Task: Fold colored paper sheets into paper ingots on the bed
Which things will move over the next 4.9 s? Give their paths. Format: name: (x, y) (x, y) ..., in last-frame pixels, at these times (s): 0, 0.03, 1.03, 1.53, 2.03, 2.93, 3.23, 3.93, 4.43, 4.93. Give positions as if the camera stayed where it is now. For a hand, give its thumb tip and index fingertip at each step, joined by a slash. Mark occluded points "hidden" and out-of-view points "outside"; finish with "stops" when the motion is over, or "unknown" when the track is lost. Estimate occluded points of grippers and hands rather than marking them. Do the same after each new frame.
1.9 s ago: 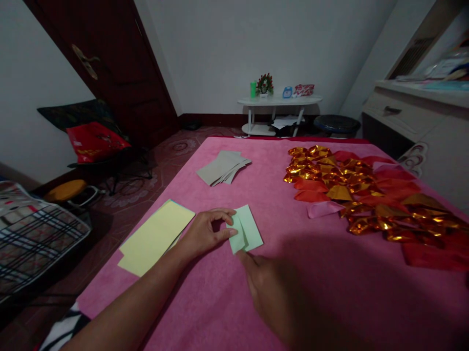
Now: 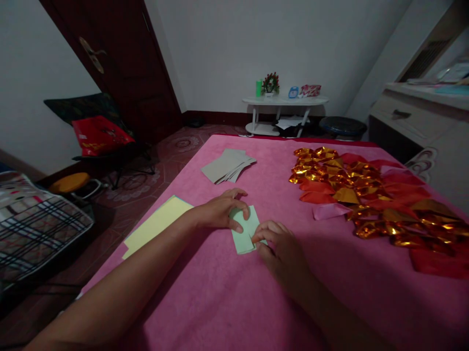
left hand: (244, 236)/(248, 221) (244, 236)/(249, 221) (248, 243)/(249, 242) (244, 238)/(246, 240) (245, 237)/(249, 238) (238, 222)/(241, 214) (241, 213)/(236, 210) (244, 213)/(240, 213) (243, 212)/(241, 213) (243, 222)/(241, 215)
right hand: (262, 245)/(253, 246) (262, 245)/(253, 246) (270, 253)/(259, 248) (269, 253)/(260, 248) (269, 252)/(260, 248) (265, 260)/(248, 256) (265, 261)/(248, 255) (263, 262)/(249, 259) (250, 268)/(240, 259) (253, 266)/(240, 258)

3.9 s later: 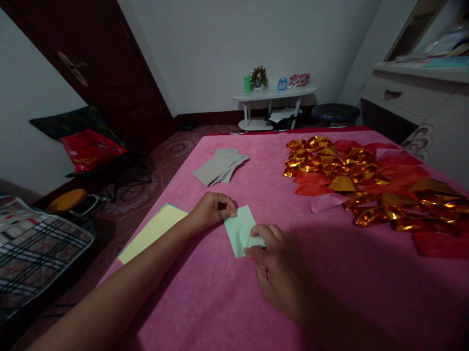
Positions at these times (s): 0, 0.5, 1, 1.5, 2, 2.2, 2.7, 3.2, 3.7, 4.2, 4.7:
left hand: (239, 214)/(235, 215) (238, 213)/(236, 214) (238, 224)/(236, 216) (240, 242)/(239, 219) (240, 246)/(239, 222) (240, 247)/(237, 219) (240, 241)/(237, 217) (239, 221)/(232, 214) (237, 216)/(232, 214) (241, 234)/(239, 223) (249, 257)/(237, 220)
right hand: (261, 263)/(246, 262) (248, 271)/(237, 263) (251, 270)/(238, 262) (249, 269)/(236, 261) (249, 270)/(234, 260) (248, 268)/(236, 261) (250, 270)/(237, 264) (249, 272)/(239, 270) (249, 272)/(235, 261) (250, 273)/(237, 266) (243, 235)/(230, 218)

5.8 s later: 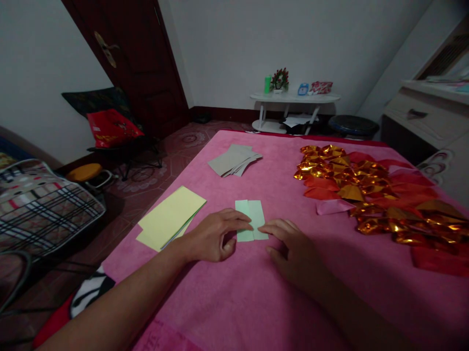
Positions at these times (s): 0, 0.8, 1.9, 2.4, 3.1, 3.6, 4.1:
left hand: (234, 240)/(258, 229) (236, 237)/(254, 225) (248, 237)/(251, 239) (248, 235)/(247, 238) (250, 231)/(244, 235) (246, 248)/(251, 235) (252, 235)/(256, 225)
right hand: (274, 247)/(260, 232) (266, 232)/(259, 235) (255, 245)/(254, 242) (260, 242)/(259, 248) (266, 248)/(258, 252) (264, 246)/(261, 248) (265, 249)/(261, 248)

